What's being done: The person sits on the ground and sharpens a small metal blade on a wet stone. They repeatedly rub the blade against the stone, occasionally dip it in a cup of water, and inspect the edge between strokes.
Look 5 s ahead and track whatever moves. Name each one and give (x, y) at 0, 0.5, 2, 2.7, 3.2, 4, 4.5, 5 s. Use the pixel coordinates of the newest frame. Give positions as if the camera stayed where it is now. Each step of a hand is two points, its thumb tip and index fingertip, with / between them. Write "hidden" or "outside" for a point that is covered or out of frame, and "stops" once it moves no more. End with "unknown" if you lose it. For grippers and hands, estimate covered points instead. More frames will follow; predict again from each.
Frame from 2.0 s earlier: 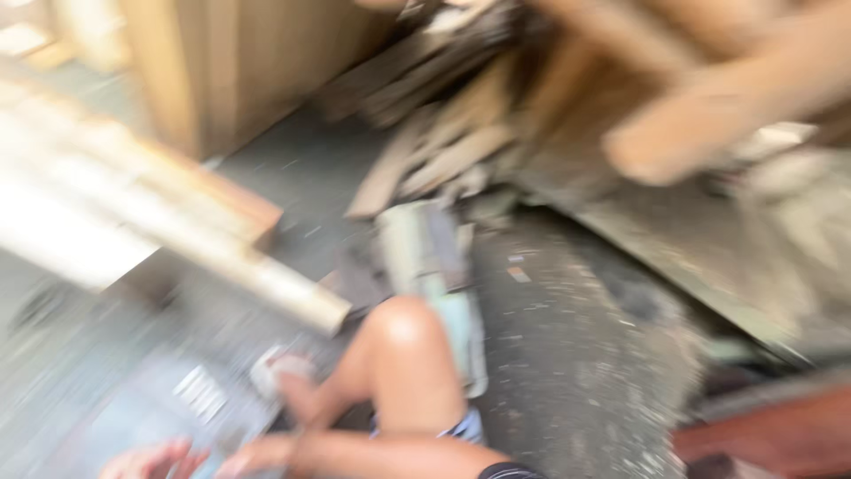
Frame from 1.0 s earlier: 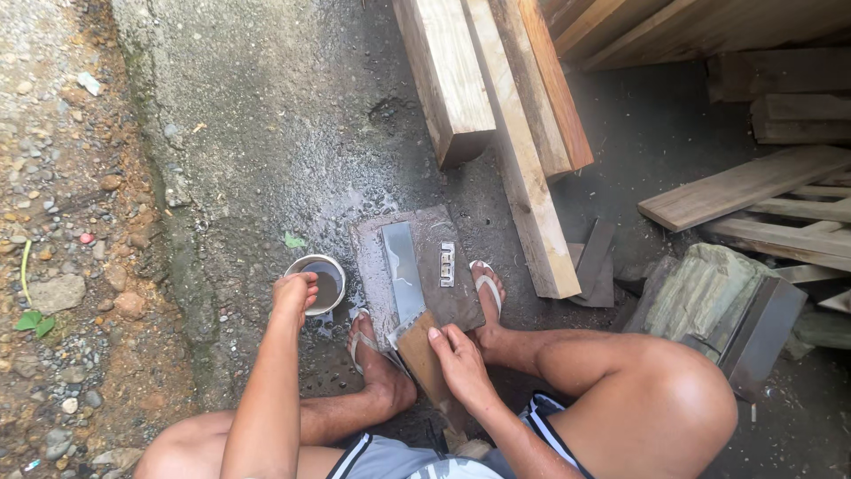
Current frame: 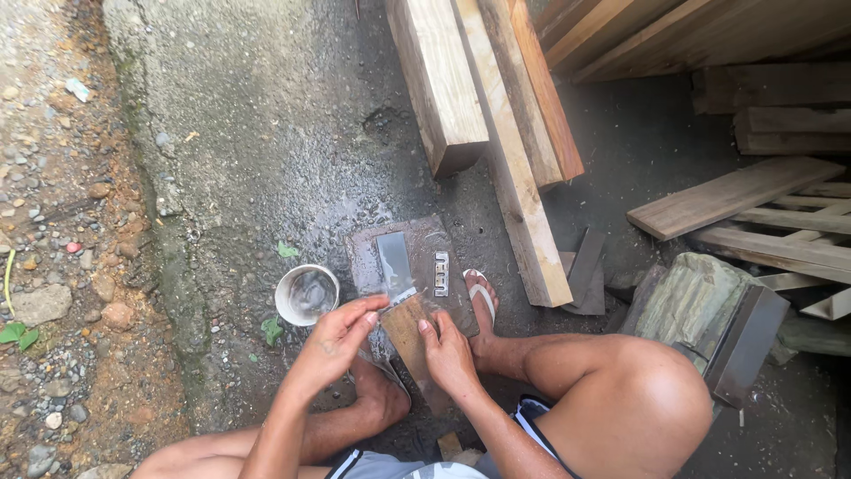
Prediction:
wooden block holder with metal blade: (416, 349) (431, 383) (444, 406) (425, 379) (420, 382) (428, 387) (415, 337) (426, 364)
left hand: (374, 318)/(387, 304) (373, 320)/(381, 307) (420, 411)/(425, 393) (398, 370)/(405, 357) (370, 373)/(352, 335) (386, 375)/(388, 323) (381, 366)/(386, 311) (386, 352)/(388, 303)
right hand: (425, 322)/(432, 320) (426, 342)/(410, 355) (437, 385)/(401, 385) (425, 368)/(386, 356) (425, 343)/(423, 346) (425, 340)/(433, 313) (424, 340)/(433, 315) (425, 322)/(432, 295)

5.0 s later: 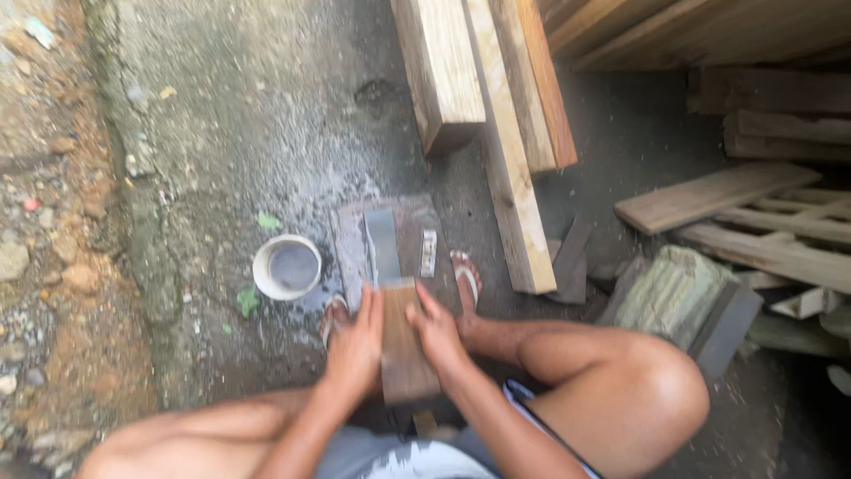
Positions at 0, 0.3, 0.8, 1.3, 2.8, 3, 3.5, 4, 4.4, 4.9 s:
wooden block holder with metal blade: (404, 341) (405, 363) (385, 305) (393, 309) (472, 350) (471, 351) (458, 350) (427, 370) (402, 348) (401, 353)
gray rectangular sharpening stone: (384, 249) (384, 249) (384, 249) (384, 249) (399, 294) (396, 299) (352, 267) stops
left hand: (364, 328)/(368, 279) (370, 348)/(369, 298) (363, 318)/(352, 263) (351, 313)/(349, 267) (371, 276)/(373, 286) (372, 269)/(366, 277) (399, 302)/(359, 289) (357, 329)/(356, 288) (363, 332)/(361, 286) (356, 322)/(357, 278)
right hand: (405, 299)/(413, 272) (401, 306)/(407, 279) (393, 304)/(401, 277) (397, 281)/(403, 256) (495, 330)/(517, 286) (495, 328)/(515, 284) (479, 326)/(496, 282) (430, 333)/(434, 297) (402, 312)/(406, 283) (395, 300)/(402, 267)

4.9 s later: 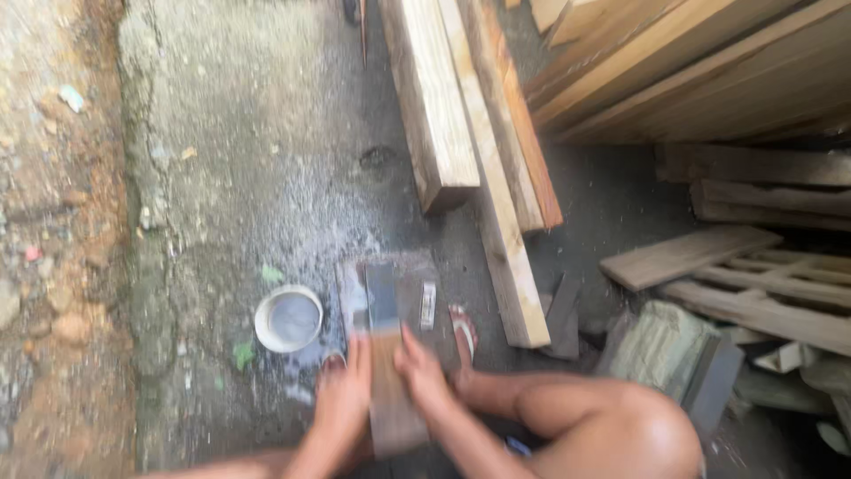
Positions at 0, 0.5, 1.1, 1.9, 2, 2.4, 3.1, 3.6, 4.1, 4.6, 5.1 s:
wooden block holder with metal blade: (394, 390) (374, 313) (381, 376) (381, 401) (379, 398) (385, 386) (392, 382) (376, 424) (373, 280) (376, 382) (394, 398)
left hand: (353, 356)/(358, 312) (344, 360)/(347, 318) (341, 353)/(345, 304) (342, 383)/(344, 329) (342, 364)/(343, 316) (347, 343)/(348, 300) (346, 379)/(348, 325) (344, 363)/(347, 314) (335, 357)/(340, 316) (340, 374)/(343, 321) (355, 354)/(360, 308)
right hand: (391, 337)/(399, 307) (389, 338)/(391, 312) (384, 322)/(388, 296) (383, 355)/(389, 327) (379, 336)/(384, 307) (393, 314)/(386, 293) (392, 334)/(394, 309) (374, 368)/(378, 329) (382, 312)/(390, 290) (385, 345)/(391, 322) (397, 331)/(404, 304)

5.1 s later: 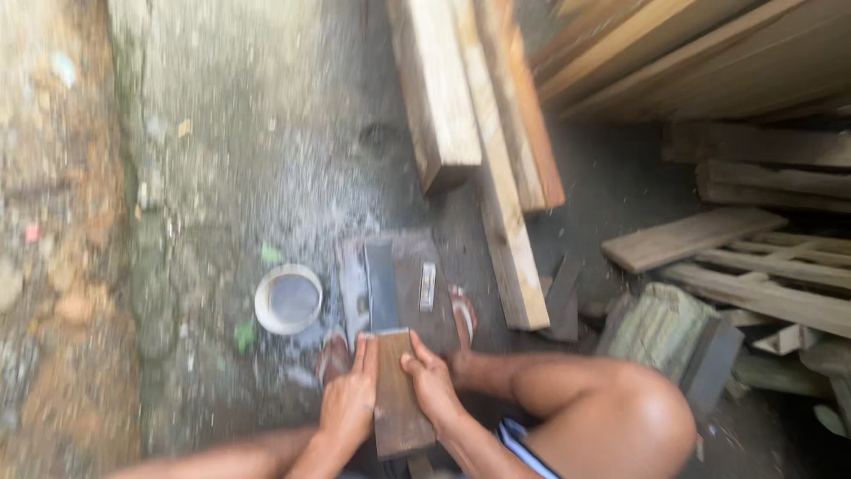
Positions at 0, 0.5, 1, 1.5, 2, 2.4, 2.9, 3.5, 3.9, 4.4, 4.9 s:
wooden block holder with metal blade: (398, 394) (391, 333) (399, 365) (404, 406) (397, 320) (383, 322) (378, 364) (378, 360) (384, 329) (384, 330) (390, 398)
left hand: (358, 351)/(363, 307) (371, 371)/(369, 359) (373, 365)/(376, 326) (368, 385)/(371, 334) (370, 353)/(373, 305) (353, 398)/(357, 354) (343, 359)/(347, 316) (344, 387)/(350, 340) (362, 387)/(357, 327) (348, 361)/(354, 314) (351, 388)/(357, 331)
right hand: (399, 328)/(406, 303) (408, 348)/(416, 323) (411, 333)/(417, 312) (406, 335)/(412, 313) (415, 303)/(404, 307) (394, 325)/(401, 302) (386, 332)/(393, 308) (388, 332)/(390, 304) (394, 337)/(396, 307) (397, 306)/(404, 282) (396, 350)/(402, 326)

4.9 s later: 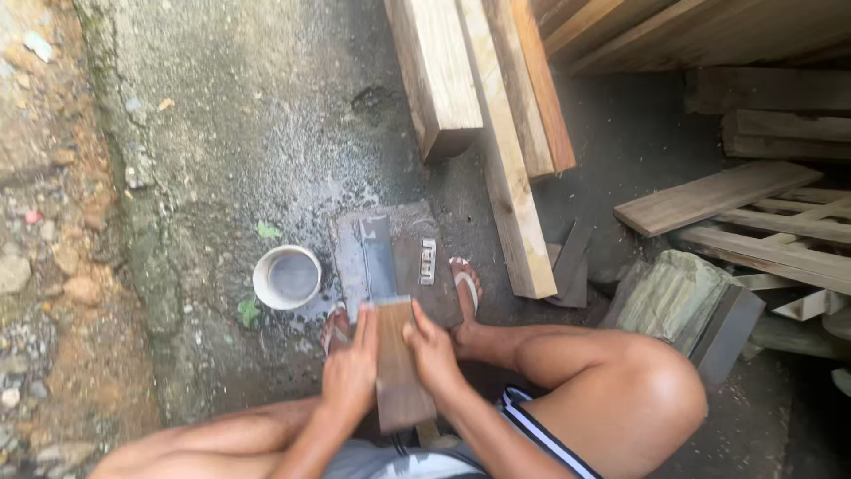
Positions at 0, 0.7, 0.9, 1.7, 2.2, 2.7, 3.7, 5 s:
wooden block holder with metal blade: (399, 365) (385, 311) (396, 362) (400, 368) (373, 284) (383, 358) (385, 328) (396, 306)
left hand: (360, 356)/(363, 300) (353, 316)/(356, 274) (356, 327)/(359, 280) (366, 360)/(361, 291) (354, 407)/(349, 357) (344, 348)/(342, 308) (347, 332)/(346, 287) (366, 351)/(371, 299)
right hand: (403, 318)/(409, 293) (398, 296)/(406, 275) (398, 308)/(403, 284) (404, 314)/(410, 281) (395, 327)/(396, 301) (386, 317)/(391, 293) (388, 311)/(393, 282) (413, 303)/(417, 285)

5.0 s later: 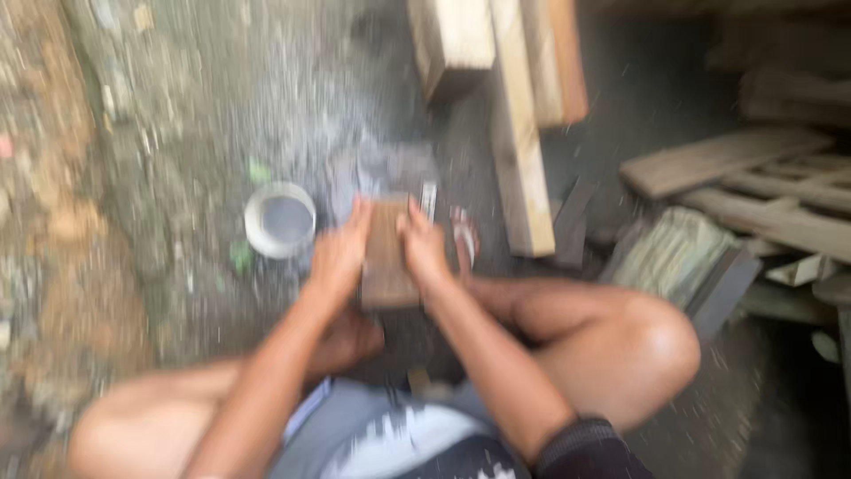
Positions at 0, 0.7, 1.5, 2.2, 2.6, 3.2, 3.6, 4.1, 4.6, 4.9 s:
wooden block holder with metal blade: (388, 251) (395, 250) (390, 232) (406, 320) (403, 332) (383, 272) (370, 292) (380, 315) (379, 295) (387, 338)
left hand: (358, 295)/(363, 244) (390, 313)/(385, 244) (361, 272)/(359, 216) (370, 291)/(369, 247) (369, 325)/(365, 261) (346, 264)/(349, 216) (337, 278)/(336, 229) (335, 287)/(334, 232) (342, 291)/(342, 245) (341, 305)/(341, 254)
right hand: (406, 249)/(410, 231) (399, 245)/(406, 222) (393, 225)/(399, 206) (410, 268)/(413, 247) (406, 278)/(413, 255) (391, 239)/(397, 214) (383, 252)/(389, 228) (382, 265)/(384, 242) (382, 260)/(385, 234) (385, 274)/(389, 246)

